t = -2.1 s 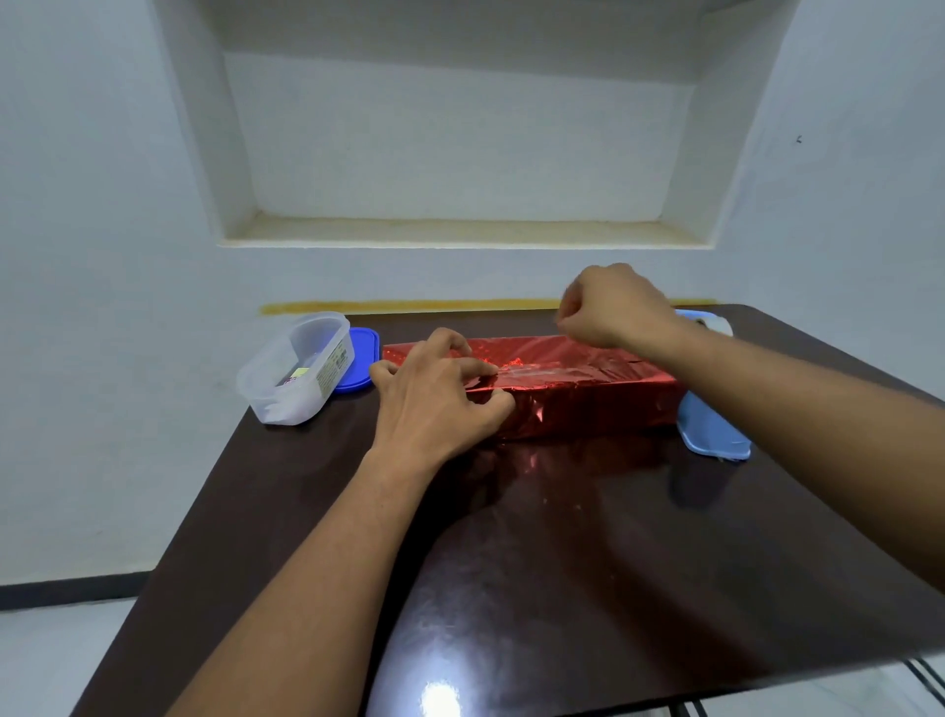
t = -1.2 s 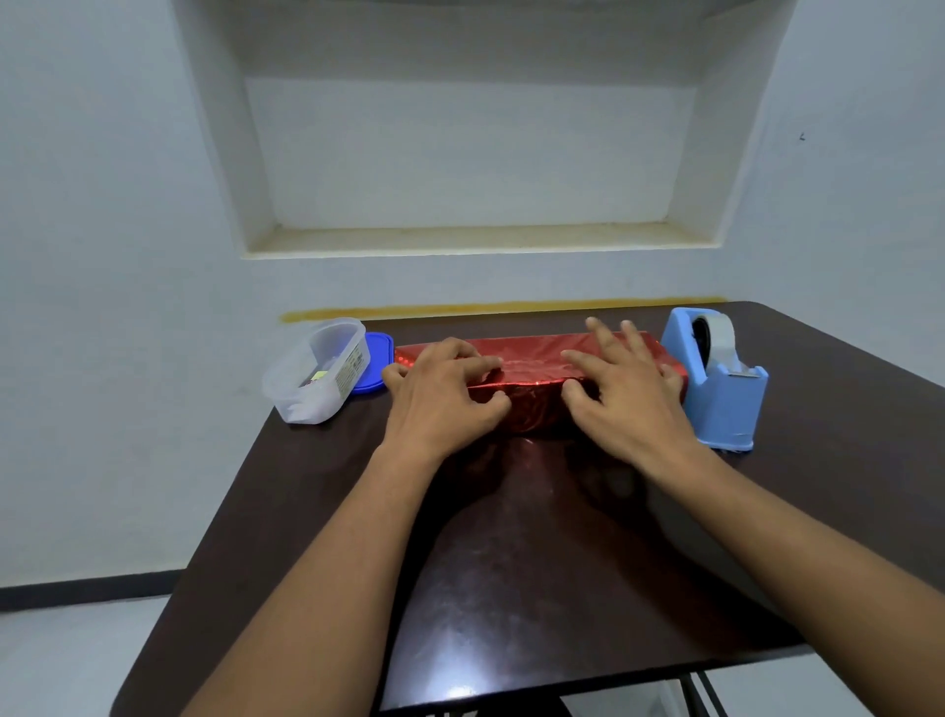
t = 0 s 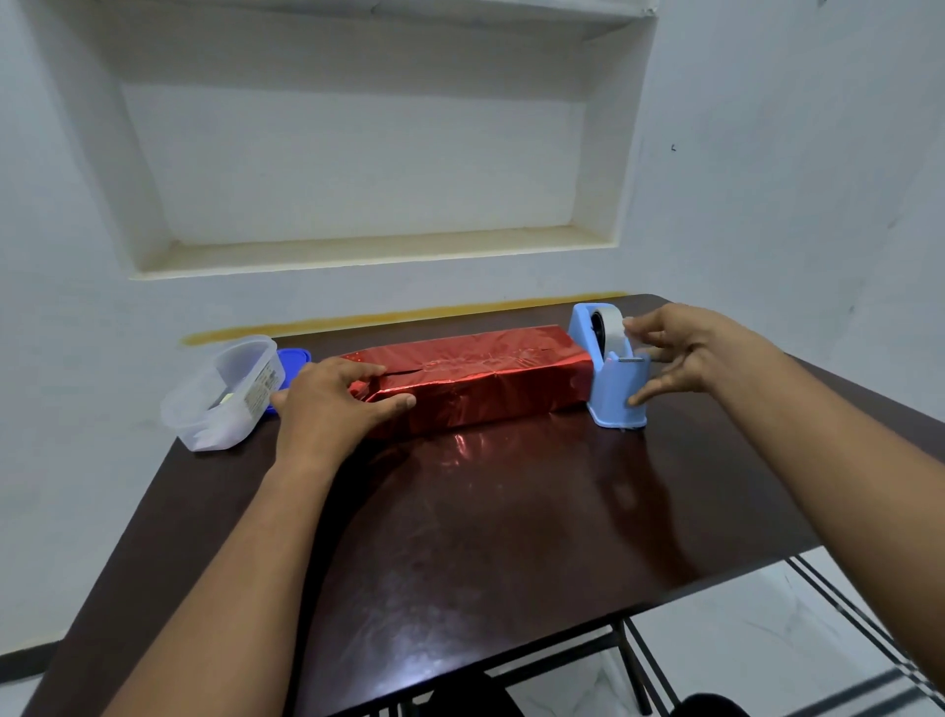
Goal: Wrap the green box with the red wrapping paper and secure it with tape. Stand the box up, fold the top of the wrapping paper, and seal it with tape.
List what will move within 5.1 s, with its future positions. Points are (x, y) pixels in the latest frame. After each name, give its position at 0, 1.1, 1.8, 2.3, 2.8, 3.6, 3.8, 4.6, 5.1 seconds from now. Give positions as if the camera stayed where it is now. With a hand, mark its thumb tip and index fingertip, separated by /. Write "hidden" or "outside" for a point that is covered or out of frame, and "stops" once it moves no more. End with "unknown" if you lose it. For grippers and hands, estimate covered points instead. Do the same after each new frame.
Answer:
box wrapped in red foil paper: (461, 378) (458, 378) (456, 378) (453, 380) (456, 379) (455, 382) (456, 383) (402, 388) (424, 331)
left hand: (413, 390)/(381, 364) (412, 387)/(379, 363) (410, 391)/(373, 368) (408, 386)/(371, 364) (412, 388)/(379, 367) (409, 398)/(389, 372) (408, 399)/(388, 375) (356, 350)/(373, 386) (308, 252)/(359, 316)
right hand: (625, 335)/(619, 337) (619, 342)/(615, 351) (399, 357)/(388, 322) (396, 365)/(374, 319) (399, 371)/(376, 321) (416, 360)/(419, 293) (429, 351)/(436, 314) (462, 366)/(442, 351) (505, 243)/(471, 290)

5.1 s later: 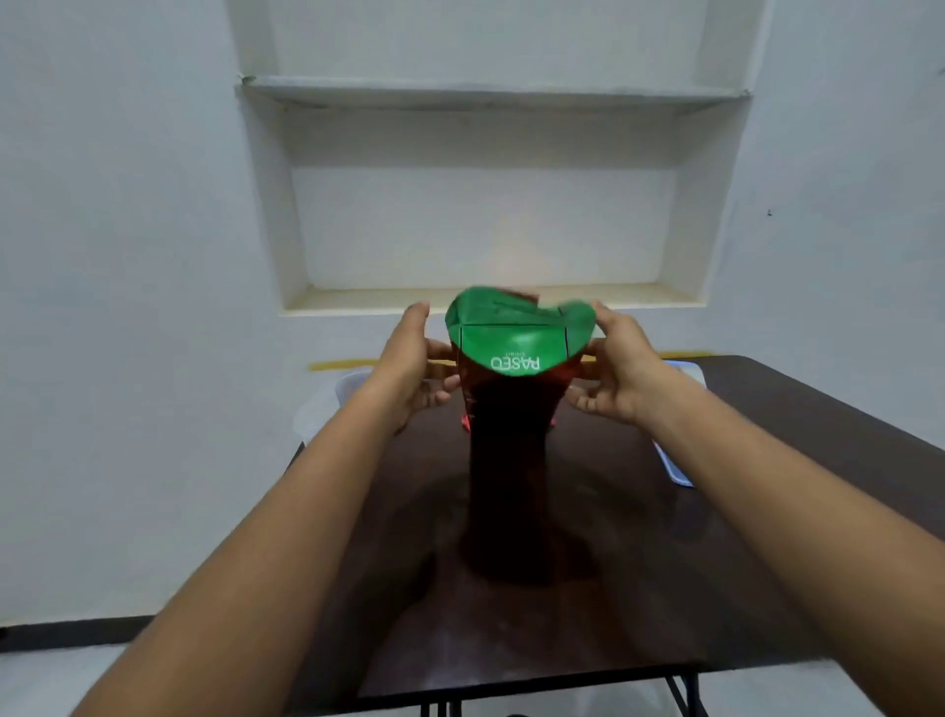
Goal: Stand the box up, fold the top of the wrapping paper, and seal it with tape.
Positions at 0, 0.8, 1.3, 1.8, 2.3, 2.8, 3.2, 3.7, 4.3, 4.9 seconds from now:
box wrapped in red foil paper: (512, 377) (519, 379) (520, 376) (518, 378) (520, 378) (523, 381) (536, 385) (536, 385) (544, 387) (550, 387)
left hand: (425, 306)/(459, 360) (541, 314)/(525, 306) (540, 228)/(537, 238) (480, 298)/(490, 300) (519, 319)/(512, 297) (540, 323)/(521, 292) (558, 342)/(530, 297) (554, 319)/(538, 297) (563, 320)/(544, 299) (569, 319)/(550, 301)
right hand: (589, 305)/(556, 344) (549, 249)/(546, 252) (558, 277)/(554, 291) (562, 297)/(551, 306) (518, 313)/(536, 297) (575, 306)/(527, 313) (541, 315)/(536, 309) (556, 323)/(536, 311) (629, 330)/(621, 327) (694, 414)/(699, 417)

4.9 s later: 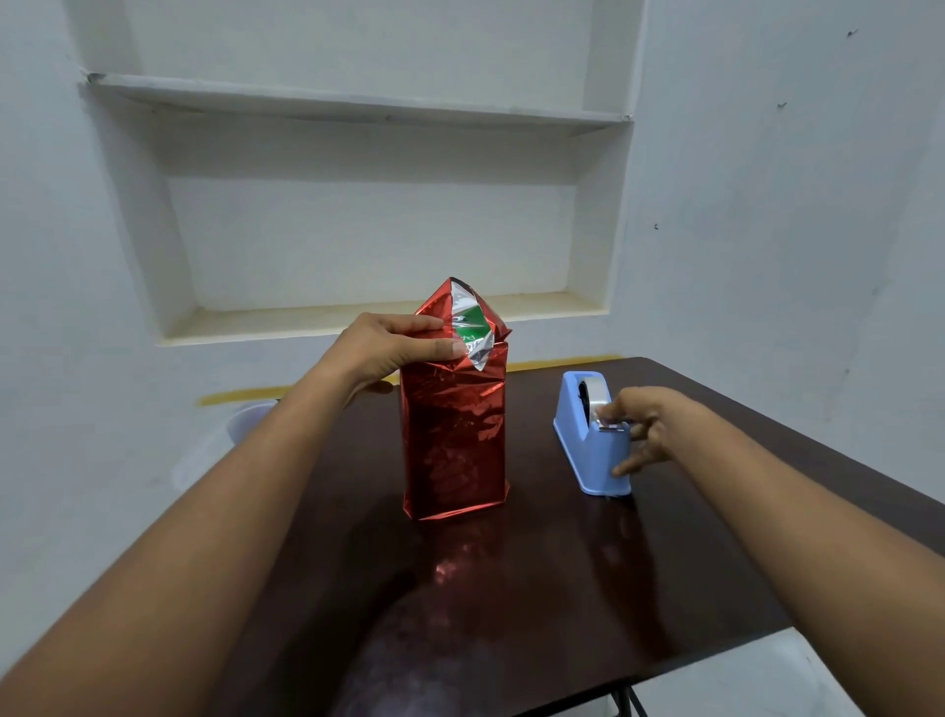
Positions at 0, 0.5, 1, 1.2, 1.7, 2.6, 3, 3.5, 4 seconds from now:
piece of clear tape: hidden hidden hidden (609, 436) (510, 300) (450, 331) hidden hidden hidden
right hand: (598, 425)/(603, 426) (604, 435)/(620, 433) (614, 454)/(617, 442) (614, 441)/(616, 440) (518, 312)/(522, 296) (455, 325)/(467, 316) (445, 328)/(465, 317) (473, 327)/(485, 302) (461, 350)/(455, 332)

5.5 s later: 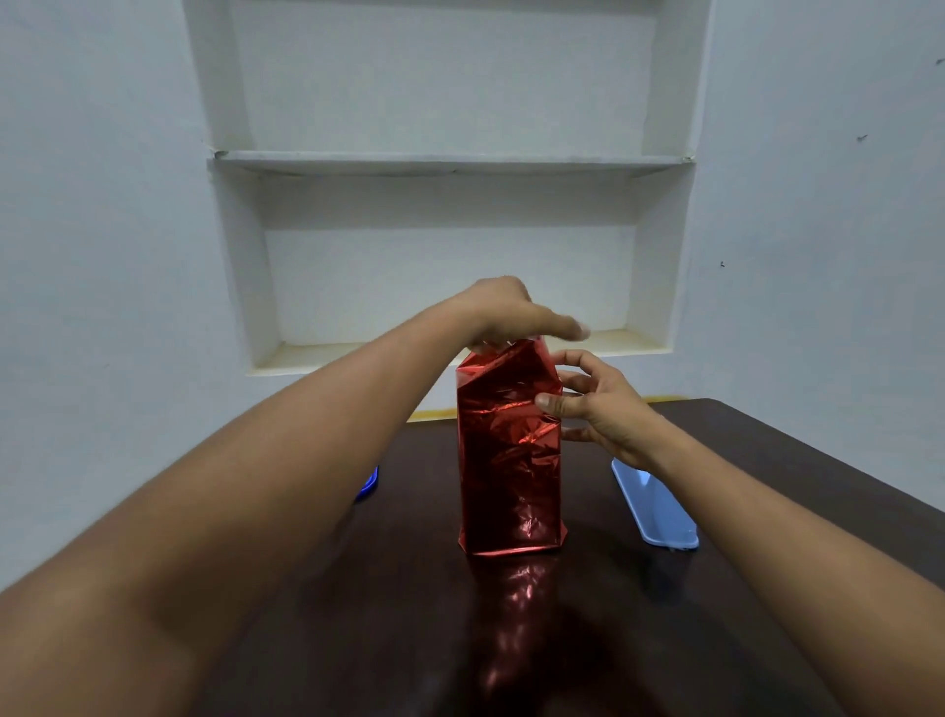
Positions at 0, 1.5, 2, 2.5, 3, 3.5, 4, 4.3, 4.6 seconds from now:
left hand: (583, 331)/(531, 335) (509, 312)/(513, 303) (493, 319)/(483, 320) (533, 387)/(528, 362) (534, 359)/(523, 309) (507, 306)/(510, 325) (511, 387)/(514, 366) (512, 392)/(510, 360) (499, 397)/(508, 366)
right hand: (535, 405)/(541, 365) (535, 377)/(520, 365) (533, 382)/(516, 365) (542, 388)/(507, 374) (550, 387)/(513, 381) (543, 394)/(509, 385) (536, 380)/(509, 372) (525, 385)/(507, 372) (527, 397)/(502, 371)

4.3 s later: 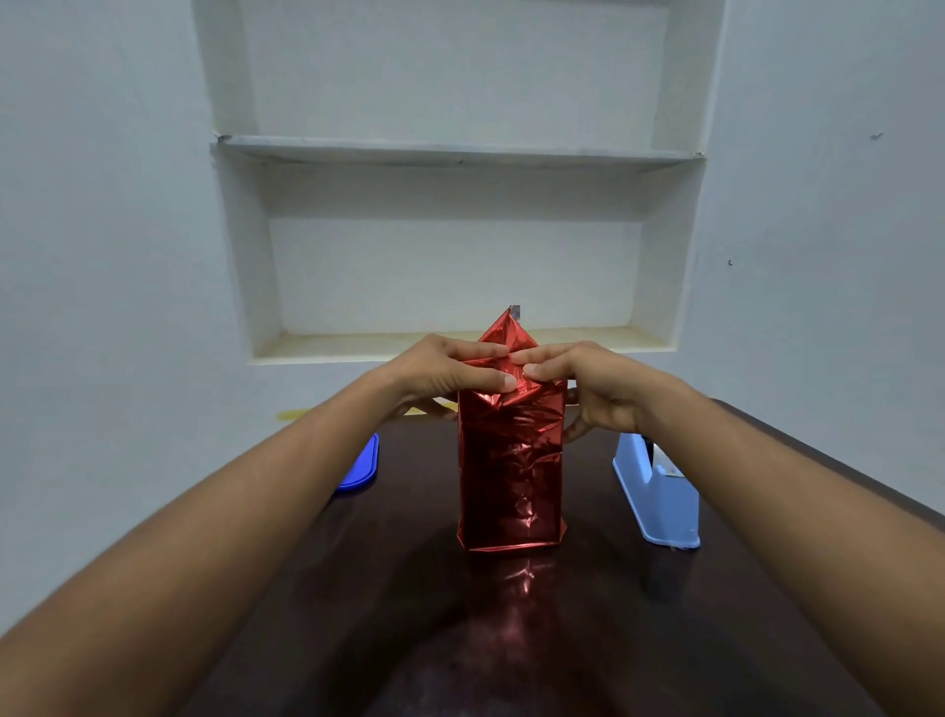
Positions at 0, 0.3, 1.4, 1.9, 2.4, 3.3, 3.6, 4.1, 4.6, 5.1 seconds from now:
left hand: (515, 386)/(513, 354) (501, 390)/(511, 360) (505, 365)/(484, 363) (489, 370)/(481, 369) (491, 338)/(477, 330) (519, 368)/(525, 357) (521, 419)/(524, 405) (501, 374)/(508, 358) (520, 376)/(512, 363) (528, 393)/(512, 365)
right hand: (528, 379)/(510, 366) (529, 392)/(505, 364) (515, 373)/(498, 374) (520, 348)/(510, 370) (504, 382)/(500, 368) (520, 373)/(511, 377) (512, 375)/(504, 372) (509, 387)/(502, 361) (528, 398)/(504, 356) (538, 368)/(524, 352)

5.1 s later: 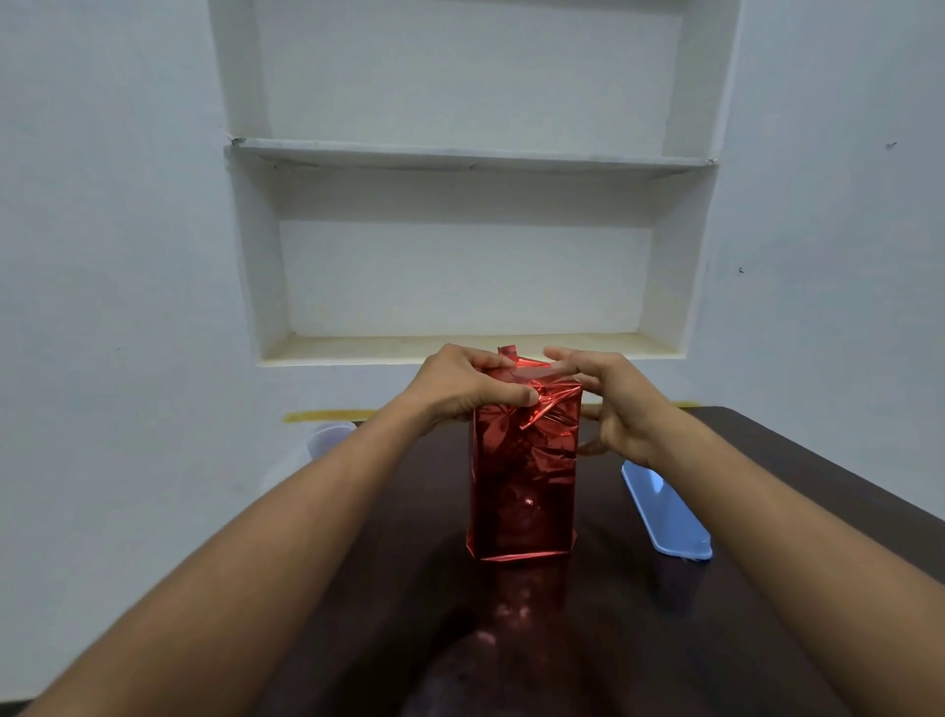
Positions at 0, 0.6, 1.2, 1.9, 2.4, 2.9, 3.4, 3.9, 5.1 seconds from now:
light blue tape dispenser: (664, 509) (664, 509) (664, 509) (664, 509) (677, 494) (645, 506) (634, 505) stops
piece of clear tape: hidden hidden hidden hidden hidden hidden hidden (668, 500) (559, 373)
right hand: (551, 373)/(536, 357) (546, 373)/(530, 369) (548, 368)/(539, 355) (689, 471)/(702, 483) (680, 469)/(693, 467) (684, 491)/(670, 485) (673, 506)/(674, 491) (678, 517)/(685, 522) (565, 359)/(564, 357)

